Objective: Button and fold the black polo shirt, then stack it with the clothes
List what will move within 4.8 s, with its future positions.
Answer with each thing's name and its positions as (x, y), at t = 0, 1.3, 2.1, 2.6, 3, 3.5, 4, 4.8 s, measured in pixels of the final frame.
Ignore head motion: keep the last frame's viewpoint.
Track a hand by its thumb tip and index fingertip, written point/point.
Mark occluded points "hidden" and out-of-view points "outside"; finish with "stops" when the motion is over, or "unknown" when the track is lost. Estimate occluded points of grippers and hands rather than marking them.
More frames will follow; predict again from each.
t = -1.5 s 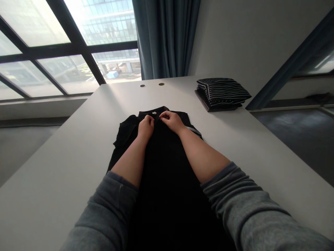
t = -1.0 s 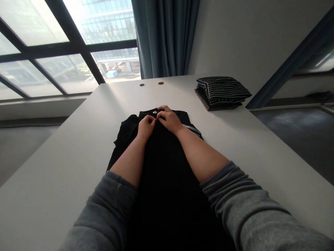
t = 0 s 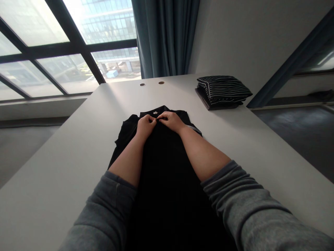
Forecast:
left hand: (155, 121)/(155, 122) (157, 121)/(154, 121) (157, 117)/(151, 119) (157, 119)/(154, 118) (151, 120)/(153, 117) (149, 118)/(151, 114) (150, 117)/(151, 116) (154, 117)/(155, 118)
right hand: (160, 120)/(156, 120) (159, 117)/(158, 119) (158, 119)/(158, 118) (158, 120)/(158, 121) (162, 120)/(155, 116) (164, 115)/(162, 113) (164, 114)/(162, 114) (159, 117)/(156, 117)

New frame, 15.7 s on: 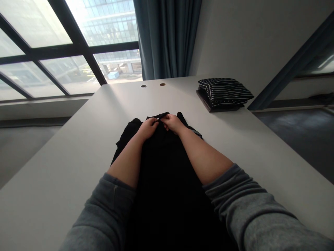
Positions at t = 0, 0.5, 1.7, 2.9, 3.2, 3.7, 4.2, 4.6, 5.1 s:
left hand: (157, 123)/(159, 122) (157, 123)/(158, 122) (148, 122)/(141, 113) (148, 123)/(151, 114) (146, 122)/(146, 110) (141, 113)/(139, 110) (146, 123)/(143, 121) (149, 125)/(143, 120) (142, 121)/(136, 117)
right hand: (159, 120)/(161, 121) (159, 122)/(159, 122) (163, 119)/(159, 118) (168, 118)/(170, 102) (168, 115)/(168, 108) (170, 109)/(170, 108) (170, 114)/(169, 112) (166, 122)/(167, 117) (168, 118)/(172, 112)

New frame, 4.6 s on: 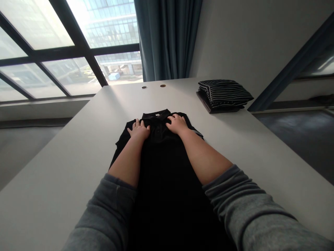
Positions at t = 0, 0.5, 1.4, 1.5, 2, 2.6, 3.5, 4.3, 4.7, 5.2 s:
black polo shirt: (165, 172) (164, 170) (163, 169) (163, 169) (160, 168) stops
left hand: (149, 126)/(144, 121) (143, 122)/(137, 118) (140, 117)/(132, 114) (138, 117)/(132, 113) (129, 137)/(125, 130) (130, 133)/(126, 131) (124, 138)/(123, 132) (115, 128)/(109, 124) (113, 131)/(109, 130) (108, 131)/(101, 127)
right hand: (166, 123)/(168, 118) (168, 119)/(172, 113) (171, 116)/(176, 111) (171, 116)/(177, 111) (172, 116)/(175, 113) (182, 127)/(183, 124) (189, 128)/(188, 127) (208, 115)/(204, 112) (177, 135)/(175, 128) (176, 141)/(173, 129)

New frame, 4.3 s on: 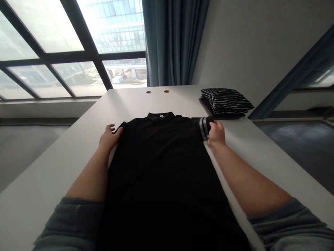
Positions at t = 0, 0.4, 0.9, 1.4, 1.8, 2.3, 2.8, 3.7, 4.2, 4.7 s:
left hand: (120, 130)/(114, 126) (118, 133)/(114, 132) (113, 133)/(107, 128) unknown
right hand: (211, 121)/(207, 119) (181, 139)/(179, 132) (179, 146)/(177, 134) (178, 145)/(176, 134) (178, 145)/(176, 133) (178, 144)/(176, 133) (183, 136)/(182, 128) (203, 213)/(189, 191) outside/(217, 219) (172, 177)/(170, 173)

